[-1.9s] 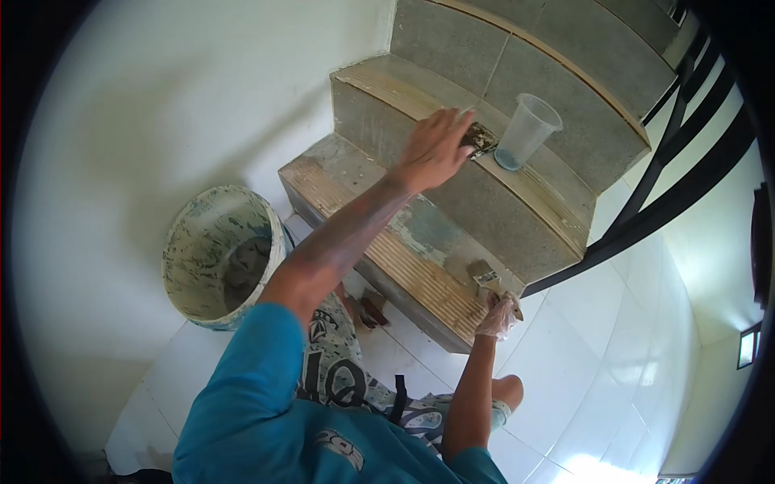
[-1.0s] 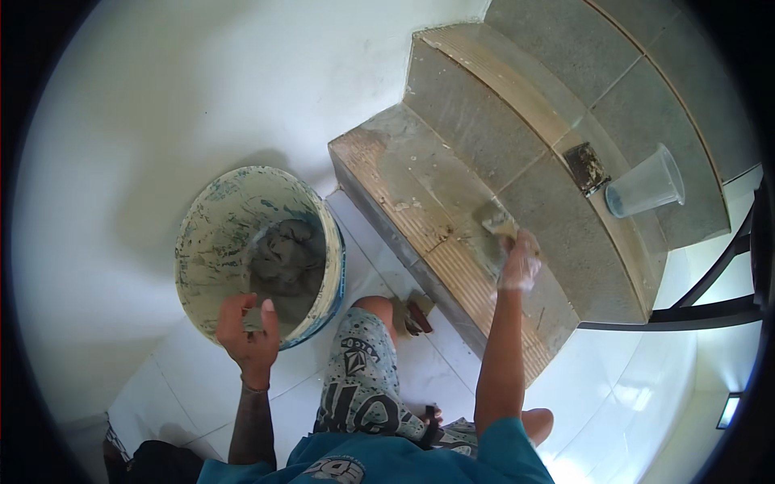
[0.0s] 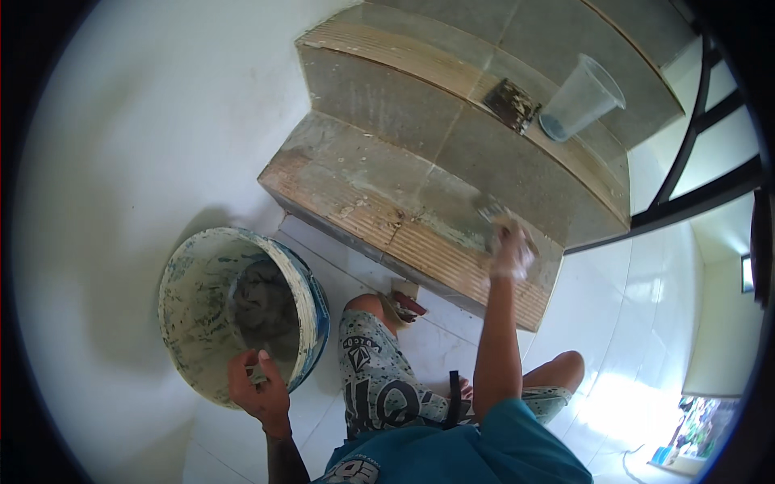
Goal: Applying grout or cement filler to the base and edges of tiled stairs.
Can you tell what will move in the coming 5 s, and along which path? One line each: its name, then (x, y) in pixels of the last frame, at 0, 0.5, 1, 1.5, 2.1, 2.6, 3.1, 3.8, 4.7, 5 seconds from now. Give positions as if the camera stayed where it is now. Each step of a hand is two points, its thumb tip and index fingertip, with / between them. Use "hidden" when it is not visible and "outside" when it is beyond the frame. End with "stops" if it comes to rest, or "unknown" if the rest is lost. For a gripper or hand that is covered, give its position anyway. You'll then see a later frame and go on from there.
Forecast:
wooden-handled paintbrush: (498, 217) (463, 199) (448, 252) (464, 252) (457, 276) (489, 282) (508, 272) (483, 255) (533, 321) (522, 293)
left hand: (262, 357)/(255, 356) (281, 359)/(275, 357) (277, 358)/(271, 358) (284, 356)/(279, 358) (281, 361)/(276, 361) (280, 358)/(276, 361) (289, 356)/(283, 359) (293, 354)/(286, 358) (285, 349)/(278, 351) (271, 345)/(263, 345)
right hand: (517, 223)/(509, 224) (469, 198)/(464, 202) (458, 256)/(460, 255) (467, 257)/(469, 259) (474, 281)/(472, 284) (498, 285)/(500, 285) (510, 267)/(511, 268) (510, 269)/(505, 274) (549, 325)/(540, 325) (533, 293)/(529, 299)

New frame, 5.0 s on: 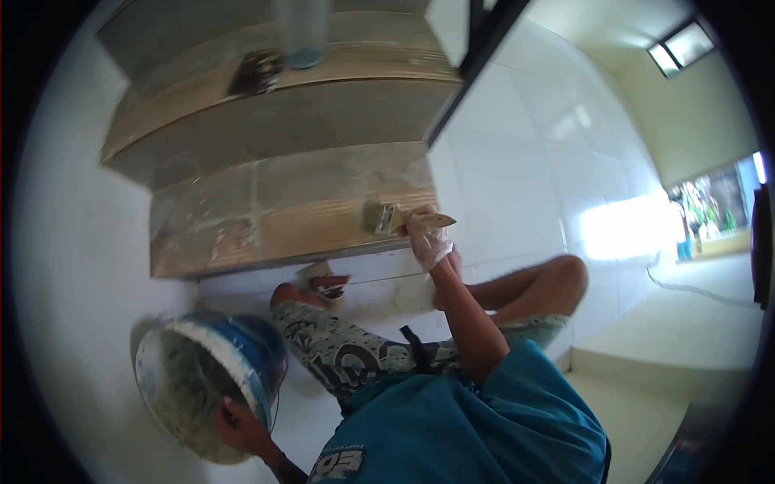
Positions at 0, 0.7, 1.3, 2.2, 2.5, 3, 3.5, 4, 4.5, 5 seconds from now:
wooden-handled paintbrush: (401, 219) (325, 223) (421, 228) (455, 217) (445, 198) (443, 176) (443, 215) (404, 199) (271, 185) (296, 177)
right hand: (410, 212)/(412, 219) (330, 219)/(332, 224) (433, 224)/(434, 226) (473, 224)/(468, 228) (460, 195)/(455, 199) (460, 173)/(455, 176) (461, 207)/(458, 212) (416, 195)/(414, 197) (282, 177)/(283, 178) (299, 167)/(301, 171)

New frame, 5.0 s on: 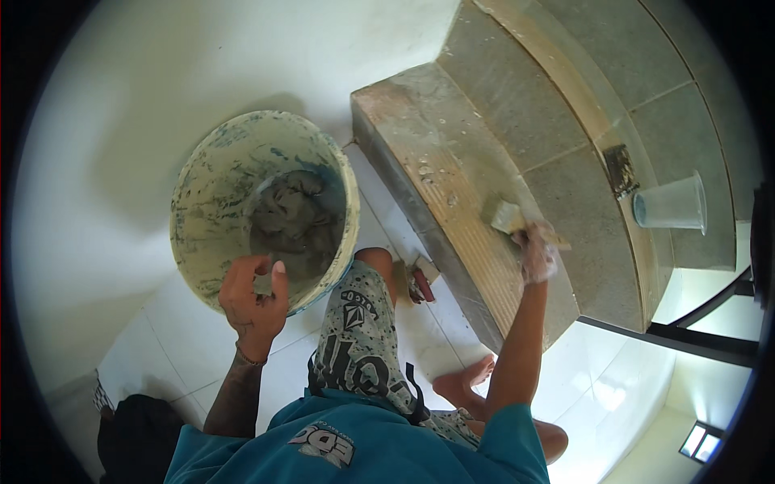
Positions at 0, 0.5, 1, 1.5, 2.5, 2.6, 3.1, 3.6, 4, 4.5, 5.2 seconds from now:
wooden-handled paintbrush: (518, 224) (474, 167) (539, 223) (488, 198) (451, 170) (455, 204) (410, 118) (489, 134) (439, 130) (401, 101) (427, 94)
right hand: (530, 224)/(524, 225) (488, 165)/(485, 168) (549, 219)/(542, 219) (507, 207)/(497, 196) (460, 178)/(462, 175) (475, 206)/(473, 208) (420, 121)/(417, 127) (491, 131)/(489, 132) (448, 120)/(447, 122) (397, 108)/(401, 105) (421, 101)/(420, 100)

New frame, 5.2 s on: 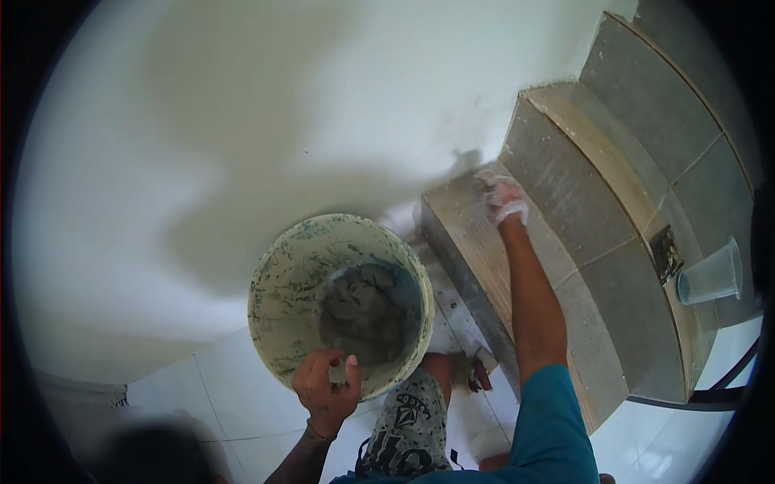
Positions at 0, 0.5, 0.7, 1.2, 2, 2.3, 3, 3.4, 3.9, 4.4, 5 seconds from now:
wooden-handled paintbrush: (490, 181) (532, 260) (499, 226) (487, 223) (506, 236) (473, 219) (498, 248) (471, 228) (524, 212) (537, 213) (488, 242)
right hand: (485, 189)/(485, 187) (536, 258)/(535, 251) (511, 225)/(511, 222) (497, 231)/(493, 235) (500, 238)/(512, 235) (485, 213)/(483, 210) (510, 239)/(497, 247) (489, 233)/(475, 231) (520, 223)/(523, 232) (538, 212)/(540, 212) (498, 238)/(497, 234)

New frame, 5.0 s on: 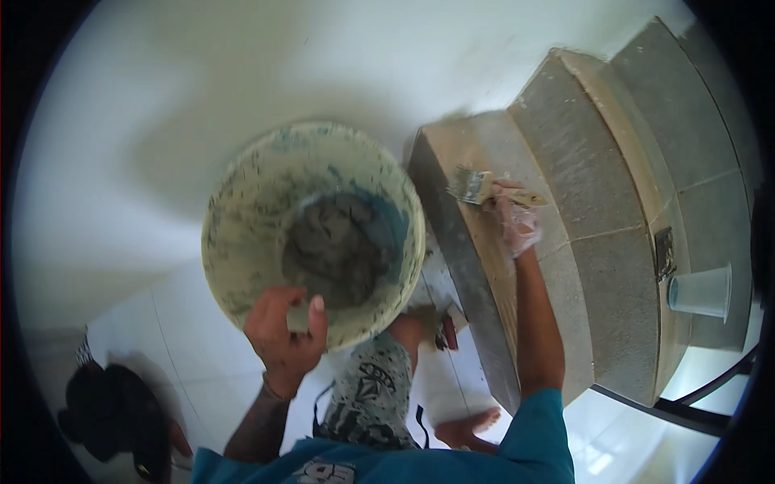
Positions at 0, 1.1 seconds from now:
left hand: (313, 300)/(301, 296) (301, 274)/(283, 258)

